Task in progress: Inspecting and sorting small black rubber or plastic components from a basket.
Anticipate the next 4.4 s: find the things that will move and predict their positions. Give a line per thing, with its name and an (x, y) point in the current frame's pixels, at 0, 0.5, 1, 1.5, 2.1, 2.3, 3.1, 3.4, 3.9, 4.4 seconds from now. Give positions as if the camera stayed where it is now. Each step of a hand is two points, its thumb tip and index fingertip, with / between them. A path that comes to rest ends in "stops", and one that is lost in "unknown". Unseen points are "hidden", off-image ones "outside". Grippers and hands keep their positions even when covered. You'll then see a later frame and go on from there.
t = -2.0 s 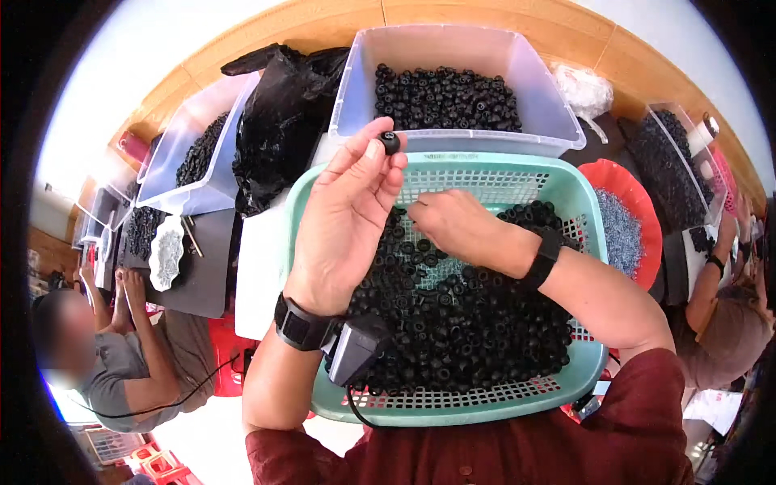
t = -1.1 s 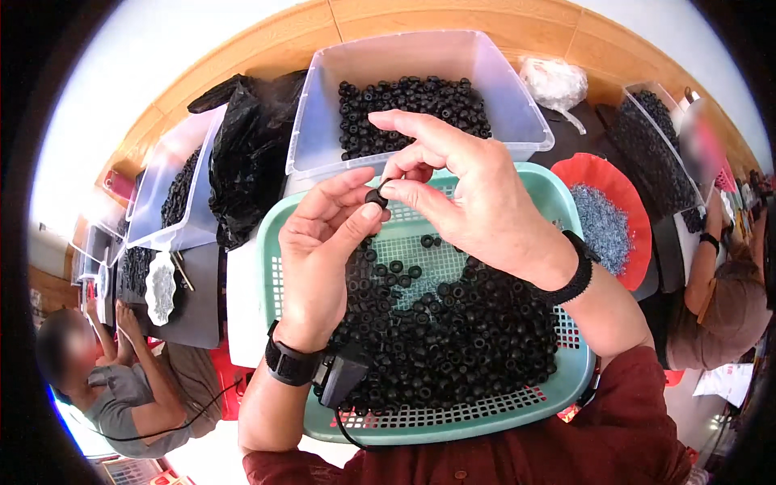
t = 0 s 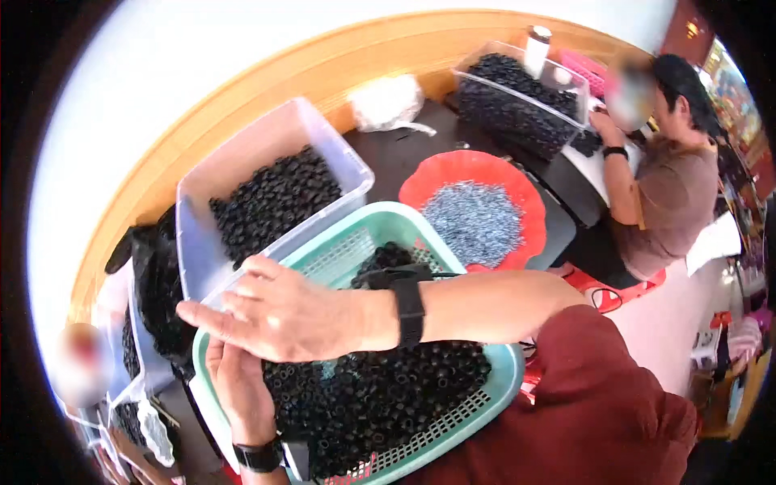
black round plastic cap: hidden (243, 310) (249, 308) (241, 310) (232, 314) (238, 318) (264, 308) (260, 297) (252, 306) (255, 307)
left hand: (228, 328)/(234, 310) (242, 315)/(249, 297) (241, 315)/(252, 297) (245, 310)/(252, 292) (230, 322)/(228, 302) (244, 327)/(236, 307) (260, 314)/(261, 295) (246, 308)/(256, 285) (257, 316)/(247, 295) (264, 314)/(250, 298)
right hand: (239, 340)/(190, 299) (261, 326)/(224, 293) (264, 319)/(235, 289) (265, 319)/(238, 297) (237, 309)/(236, 291) (233, 298)/(265, 332) (252, 297)/(286, 316) (248, 282)/(285, 302) (237, 290)/(285, 307) (242, 292)/(281, 309)

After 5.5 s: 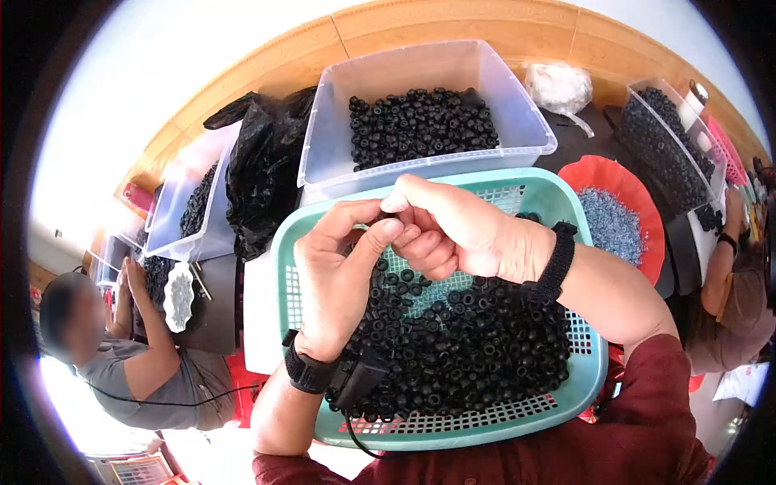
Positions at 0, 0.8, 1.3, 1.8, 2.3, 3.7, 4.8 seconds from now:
black round plastic cap: (388, 217) (405, 182) hidden hidden hidden hidden hidden
black round plastic cap: (439, 254) (439, 254) (428, 251) (397, 237) (383, 216) hidden (388, 224)
tiny metal spring: hidden hidden hidden hidden hidden (398, 222) (398, 189)
left hand: (391, 225)/(389, 206) (364, 205)/(360, 173) (349, 197)/(353, 178) (389, 217)/(398, 216) (376, 215)/(385, 201) (392, 229)/(395, 224) (383, 224)/(396, 210)
right hand: (389, 200)/(421, 230) (405, 154)/(434, 205) (429, 236)/(437, 230) (410, 236)/(419, 225) (435, 248)/(438, 247) (411, 220)/(422, 210) (412, 191)/(414, 188)

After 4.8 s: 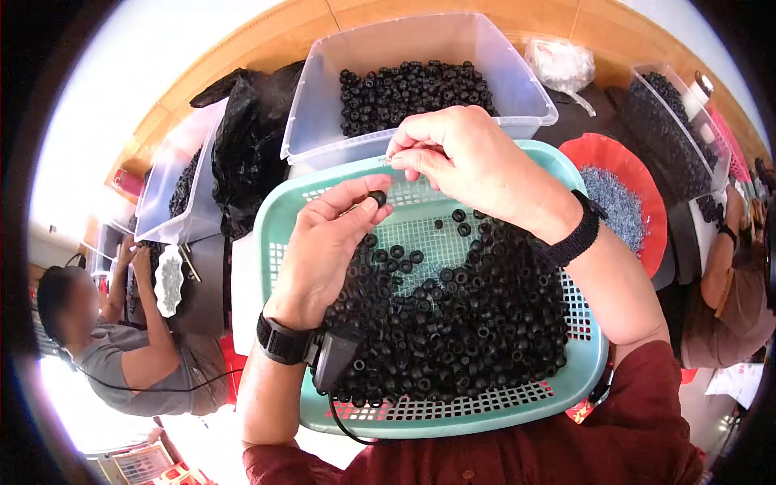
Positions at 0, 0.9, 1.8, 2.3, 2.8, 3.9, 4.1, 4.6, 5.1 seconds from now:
black round plastic cap: (377, 198) (370, 188) (371, 182) (363, 173) (366, 172) (372, 196) (376, 191) (371, 181) (365, 181)
tiny metal spring: (387, 159) (375, 172) (374, 176) (363, 169) (367, 168) hidden hidden (372, 174) hidden
small black plastic insert: (439, 224) (439, 224) hidden hidden hidden (360, 178) (366, 167) (372, 162) (369, 169)
left hand: (371, 197)/(385, 182) (354, 189)/(366, 178) (360, 188)/(356, 159) (344, 183)/(352, 159) (348, 180)/(363, 152) (350, 184)/(362, 172) (359, 185)/(367, 173) (359, 187)/(359, 149) (361, 188)/(354, 152)
right hand: (401, 161)/(404, 158) (389, 169)/(404, 169) (407, 186)/(396, 169) (396, 182)/(376, 161) (426, 211)/(428, 212) (376, 182)/(356, 164) (381, 173)/(365, 157) (383, 167)/(367, 155) (385, 177)/(375, 163)

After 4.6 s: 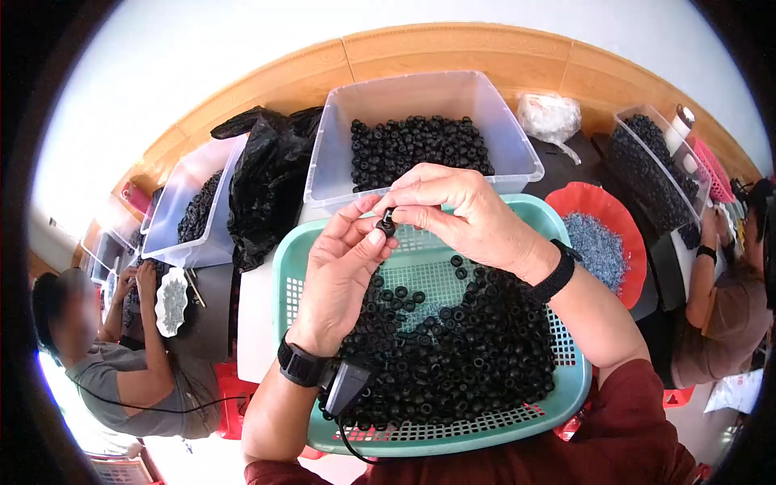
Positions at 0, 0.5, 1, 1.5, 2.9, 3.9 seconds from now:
black round plastic cap: (386, 228) (380, 227) (382, 230) (381, 225) (377, 230) (400, 238)
left hand: (376, 233)/(375, 199) (377, 233)/(371, 201) (370, 234)/(371, 211) (375, 231)/(387, 223) (372, 236)/(381, 214) (386, 243)/(399, 222)
right hand: (399, 217)/(385, 206) (399, 225)/(391, 213) (391, 248)/(375, 208) (391, 242)/(378, 203) (384, 202)/(397, 267) (391, 217)/(425, 255)

